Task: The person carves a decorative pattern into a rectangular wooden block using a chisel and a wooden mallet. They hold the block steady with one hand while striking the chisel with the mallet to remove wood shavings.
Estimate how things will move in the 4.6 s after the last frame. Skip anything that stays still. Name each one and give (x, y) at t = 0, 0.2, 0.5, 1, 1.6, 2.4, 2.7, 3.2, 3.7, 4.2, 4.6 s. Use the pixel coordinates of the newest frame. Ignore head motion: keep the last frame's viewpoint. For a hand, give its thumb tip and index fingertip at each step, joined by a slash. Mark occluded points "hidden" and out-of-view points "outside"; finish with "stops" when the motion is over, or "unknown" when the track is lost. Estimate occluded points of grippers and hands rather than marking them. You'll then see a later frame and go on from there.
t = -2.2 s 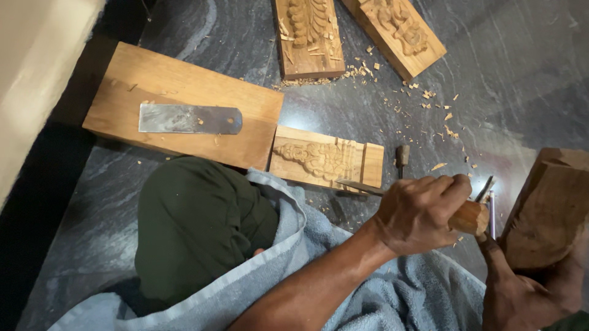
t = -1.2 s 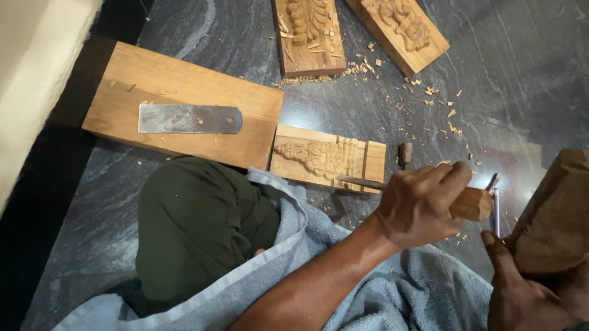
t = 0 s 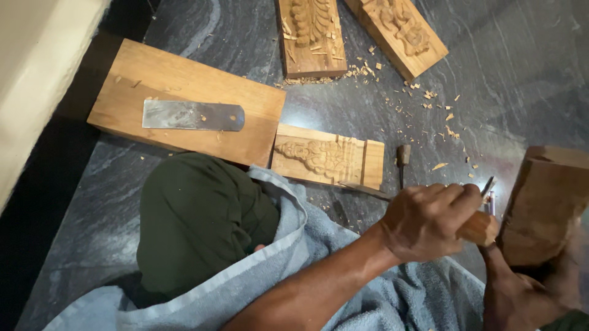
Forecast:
wooden-handled chisel: (423, 209) (421, 203) (419, 197) (417, 192) (418, 187) (424, 163) (411, 184) (412, 186) (407, 186) (418, 202) (429, 212)
dark wooden block mallet: (545, 208) (541, 206) (538, 207) (536, 208) (538, 209) (544, 204) (564, 217) (557, 212) (546, 214) (562, 214) (567, 212)
left hand: (469, 209)/(470, 199) (461, 203)/(464, 190) (459, 204)/(459, 182) (463, 192)/(462, 170) (458, 197)/(459, 166) (471, 171)/(465, 131) (450, 194)/(448, 155) (452, 194)/(446, 171) (449, 194)/(440, 169) (477, 208)/(465, 188) (468, 220)/(476, 196)
right hand: (484, 233)/(549, 212) (476, 229)/(548, 205) (474, 236)/(552, 200) (473, 235)/(552, 206) (474, 237)/(551, 209) (483, 234)/(551, 210) (495, 237)/(560, 219) (481, 242)/(564, 216) (478, 236)/(546, 213) (494, 242)/(551, 229) (501, 243)/(553, 229)

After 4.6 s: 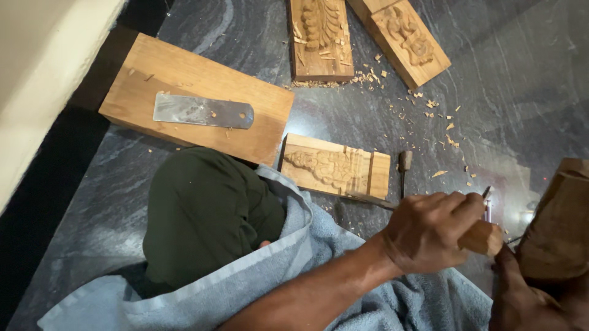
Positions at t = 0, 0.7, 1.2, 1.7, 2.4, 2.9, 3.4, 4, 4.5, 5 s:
wooden-handled chisel: (430, 220) (422, 205) (417, 206) (423, 211) (420, 213) (420, 216) (415, 216) (415, 223) stops
dark wooden block mallet: (559, 224) (558, 229) (541, 230) (557, 230) (545, 235) (536, 250) (516, 255) (549, 260) stops
left hand: (467, 228)/(476, 205) (465, 214)/(465, 191) (472, 210)/(458, 200) (458, 231)/(466, 196) (456, 235)/(463, 203) (460, 237)/(469, 208) (448, 238)/(462, 212) (456, 240)/(466, 227) (457, 240)/(467, 220) (456, 239)/(468, 222)
right hand: (497, 252)/(546, 240) (492, 256)/(525, 249) (488, 257)/(569, 247) (493, 259)/(576, 243) (487, 259)/(580, 244) (482, 277)/(574, 260) (470, 275)/(558, 260) (482, 278)/(573, 264) (481, 282)/(583, 268) (483, 283)/(576, 268)

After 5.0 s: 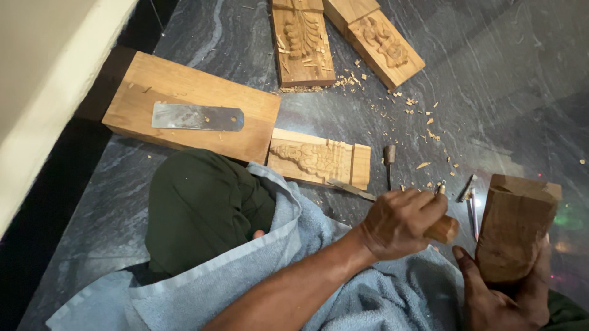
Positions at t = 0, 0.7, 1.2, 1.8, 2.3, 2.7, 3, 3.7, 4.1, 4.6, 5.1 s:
wooden-handled chisel: (398, 207) (397, 202) (399, 194) (395, 201) (393, 201) (397, 206) (395, 205) (392, 207) (391, 209) (409, 216) (392, 198)
dark wooden block mallet: (516, 229) (522, 232) (532, 234) (480, 234) (489, 240) (503, 243) (513, 243) (508, 256) (491, 255) (502, 251) (486, 245)
left hand: (435, 218)/(444, 202) (431, 218)/(441, 195) (432, 207)/(437, 188) (425, 224)/(439, 192) (423, 223)/(439, 193) (436, 220)/(441, 205) (431, 217)/(437, 209) (426, 226)/(432, 211) (438, 236)/(430, 221) (436, 244)/(446, 221) (433, 207)/(430, 197)
right hand: (461, 255)/(538, 232) (465, 257)/(547, 230) (465, 251)/(528, 248) (429, 257)/(487, 243) (430, 261)/(502, 241) (436, 259)/(507, 249) (442, 257)/(507, 246) (434, 272)/(513, 260) (421, 271)/(500, 257) (435, 268)/(509, 256) (426, 263)/(493, 244)

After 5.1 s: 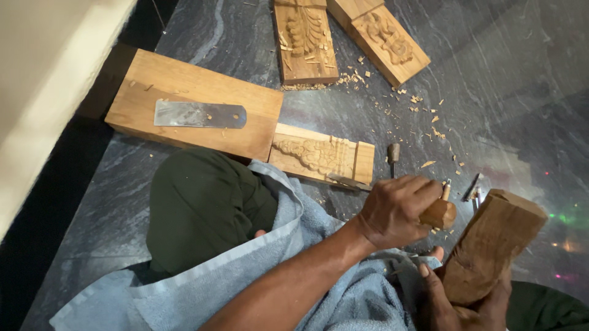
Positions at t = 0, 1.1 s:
right hand: (429, 264)/(498, 245) (428, 266)/(510, 251)

